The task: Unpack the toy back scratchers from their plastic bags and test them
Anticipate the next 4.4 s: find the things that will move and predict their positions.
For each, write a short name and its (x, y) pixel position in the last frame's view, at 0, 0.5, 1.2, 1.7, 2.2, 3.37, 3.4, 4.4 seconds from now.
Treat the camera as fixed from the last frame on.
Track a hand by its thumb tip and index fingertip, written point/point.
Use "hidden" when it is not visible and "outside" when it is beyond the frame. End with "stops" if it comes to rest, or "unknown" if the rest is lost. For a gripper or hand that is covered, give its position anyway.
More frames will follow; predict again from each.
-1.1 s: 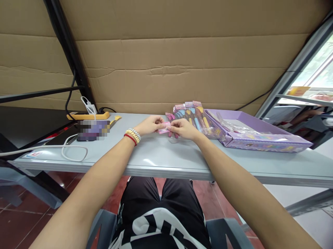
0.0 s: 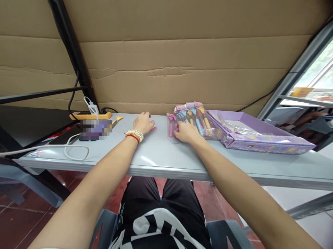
pink telescopic back scratcher: (174, 122) (174, 121) (162, 116) (176, 118) (178, 116) (208, 109) stops
pink telescopic back scratcher: (171, 126) (147, 123) stops
pink handle grip sleeve: hidden hidden (166, 129) (167, 123) (168, 121) (173, 127) stops
clear plastic bag with pink header: (171, 128) (145, 122) stops
left hand: (152, 122)/(150, 118) (157, 121)/(154, 122) (167, 122)/(165, 124) (170, 125)/(172, 126) (174, 122)/(167, 126) (183, 131)/(179, 130) (184, 133)/(180, 130) (185, 134)/(178, 132)
right hand: (175, 131)/(177, 130) (177, 124)/(176, 123) (165, 138)/(166, 130) (170, 115)/(173, 121) (175, 111)/(179, 117) (183, 110)/(191, 123) (183, 110)/(191, 123) (179, 117)/(191, 121)

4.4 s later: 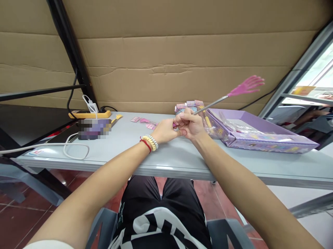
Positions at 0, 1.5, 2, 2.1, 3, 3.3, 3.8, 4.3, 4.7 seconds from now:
pink telescopic back scratcher: (212, 104) (246, 104) (248, 94) (247, 94) (238, 107) (238, 107) (232, 95) (216, 103) (193, 115)
pink handle grip sleeve: (174, 125) (168, 122) (165, 116) (164, 118) (169, 124) (166, 121) (120, 116) (117, 124) (117, 124)
left hand: (186, 132)/(179, 130) (174, 127)/(163, 129) (164, 116)/(168, 115) (165, 118)/(169, 117) (175, 127)/(169, 131) (170, 122)/(167, 127) (122, 118)/(115, 117) (162, 115)/(161, 120) (165, 122)/(154, 128)
right hand: (180, 115)/(192, 120) (222, 94)/(219, 113) (211, 95)/(212, 112) (210, 94)/(211, 112) (229, 94)/(213, 115) (228, 94)/(212, 115) (209, 92)/(202, 114) (197, 98)/(191, 118) (235, 93)/(221, 105)

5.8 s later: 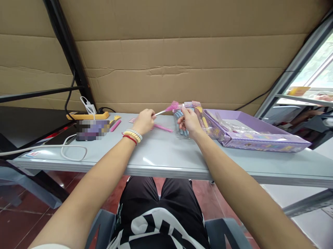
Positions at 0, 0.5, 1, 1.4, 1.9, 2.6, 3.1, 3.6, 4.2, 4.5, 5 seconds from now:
pink telescopic back scratcher: (161, 112) (125, 119) (120, 120) (124, 118) (117, 124) stops
pink telescopic back scratcher: (158, 127) (158, 127) (158, 127) (158, 127) (159, 123) (166, 127) (165, 124) (152, 119) (152, 118) (149, 120) (154, 120)
clear plastic bag with pink header: (157, 127) (157, 127) (157, 127) (157, 127) (158, 123) (166, 129) (163, 122) (152, 120) (153, 119) (146, 119) (151, 117)
left hand: (153, 116)/(154, 117) (127, 122)/(121, 121) (120, 120)/(112, 120) (125, 119)/(118, 118) (143, 127)/(145, 125) (148, 128)/(148, 124) (153, 125)/(152, 115) (150, 119)/(152, 117) (147, 117)/(150, 116) (143, 117)/(146, 116) (146, 116)/(150, 115)
right hand: (181, 106)/(181, 112) (171, 115)/(170, 120) (169, 119)/(171, 125) (169, 131)/(168, 127) (170, 130)/(169, 130) (163, 132)/(168, 130) (168, 133)/(165, 126) (169, 127)/(170, 127) (173, 121)/(173, 123) (174, 121)/(175, 122) (166, 128)/(169, 130)

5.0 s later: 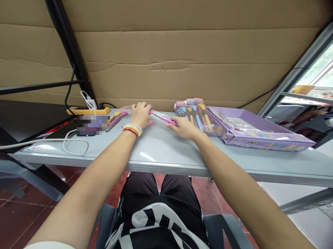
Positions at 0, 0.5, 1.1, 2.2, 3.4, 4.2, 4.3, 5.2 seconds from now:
pink telescopic back scratcher: (157, 116) (170, 112) (174, 99) (172, 105) (193, 106) (210, 100) (210, 101) (215, 97)
clear plastic bag with pink header: (152, 113) (147, 109) (172, 131) (165, 131) (166, 141) stops
left hand: (147, 113)/(151, 111) (136, 109)/(140, 108) (169, 116)/(173, 117) (168, 111)/(163, 117) (169, 118)/(167, 120) (184, 131)/(178, 130) (187, 132)/(178, 130) (187, 130)/(176, 128)
right hand: (167, 125)/(170, 127) (179, 116)/(186, 124) (169, 122)/(182, 121) (172, 111)/(176, 121) (195, 96)/(200, 104) (184, 104)/(193, 117) (183, 106)/(193, 117) (180, 109)/(191, 116)

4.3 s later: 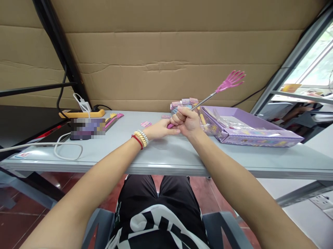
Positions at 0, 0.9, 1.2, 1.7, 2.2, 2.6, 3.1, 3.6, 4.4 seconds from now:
pink telescopic back scratcher: (204, 101) (208, 97) (206, 97) (216, 102) (213, 93) (217, 105) (218, 112) (216, 98) (215, 101)
left hand: (183, 132)/(174, 131) (183, 130)/(172, 128) (181, 132)/(175, 129) (181, 130)/(172, 131) (182, 129)/(173, 126) (176, 131)/(171, 127) (175, 130)/(166, 127) (183, 131)/(173, 127) (182, 130)/(171, 131)
right hand: (178, 107)/(188, 118) (175, 110)/(186, 117) (168, 114)/(183, 117) (173, 113)/(190, 119) (175, 109)/(187, 114) (168, 112)/(173, 123) (176, 104)/(180, 124) (175, 110)/(184, 118) (174, 111)/(189, 118)

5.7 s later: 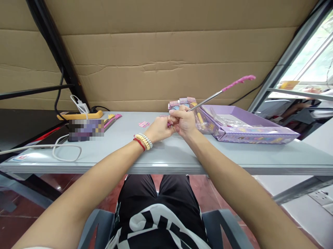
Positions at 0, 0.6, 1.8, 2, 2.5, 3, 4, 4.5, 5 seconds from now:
pink telescopic back scratcher: (210, 98) (211, 100) (213, 100) (214, 101) (205, 103) (209, 106) (214, 108) (218, 105) (221, 107)
left hand: (177, 129)/(170, 130) (176, 126)/(172, 128) (178, 128)/(164, 127) (178, 127)/(162, 127) (176, 129)/(173, 128) (176, 129)/(168, 128) (174, 129)/(161, 130) (177, 131)/(169, 128) (175, 130)/(161, 129)
right hand: (170, 112)/(185, 117) (171, 109)/(186, 116) (172, 108)/(188, 114) (174, 108)/(189, 115) (170, 110)/(184, 117) (171, 111)/(186, 117) (177, 109)/(186, 120) (173, 109)/(182, 118) (185, 99)/(185, 117)

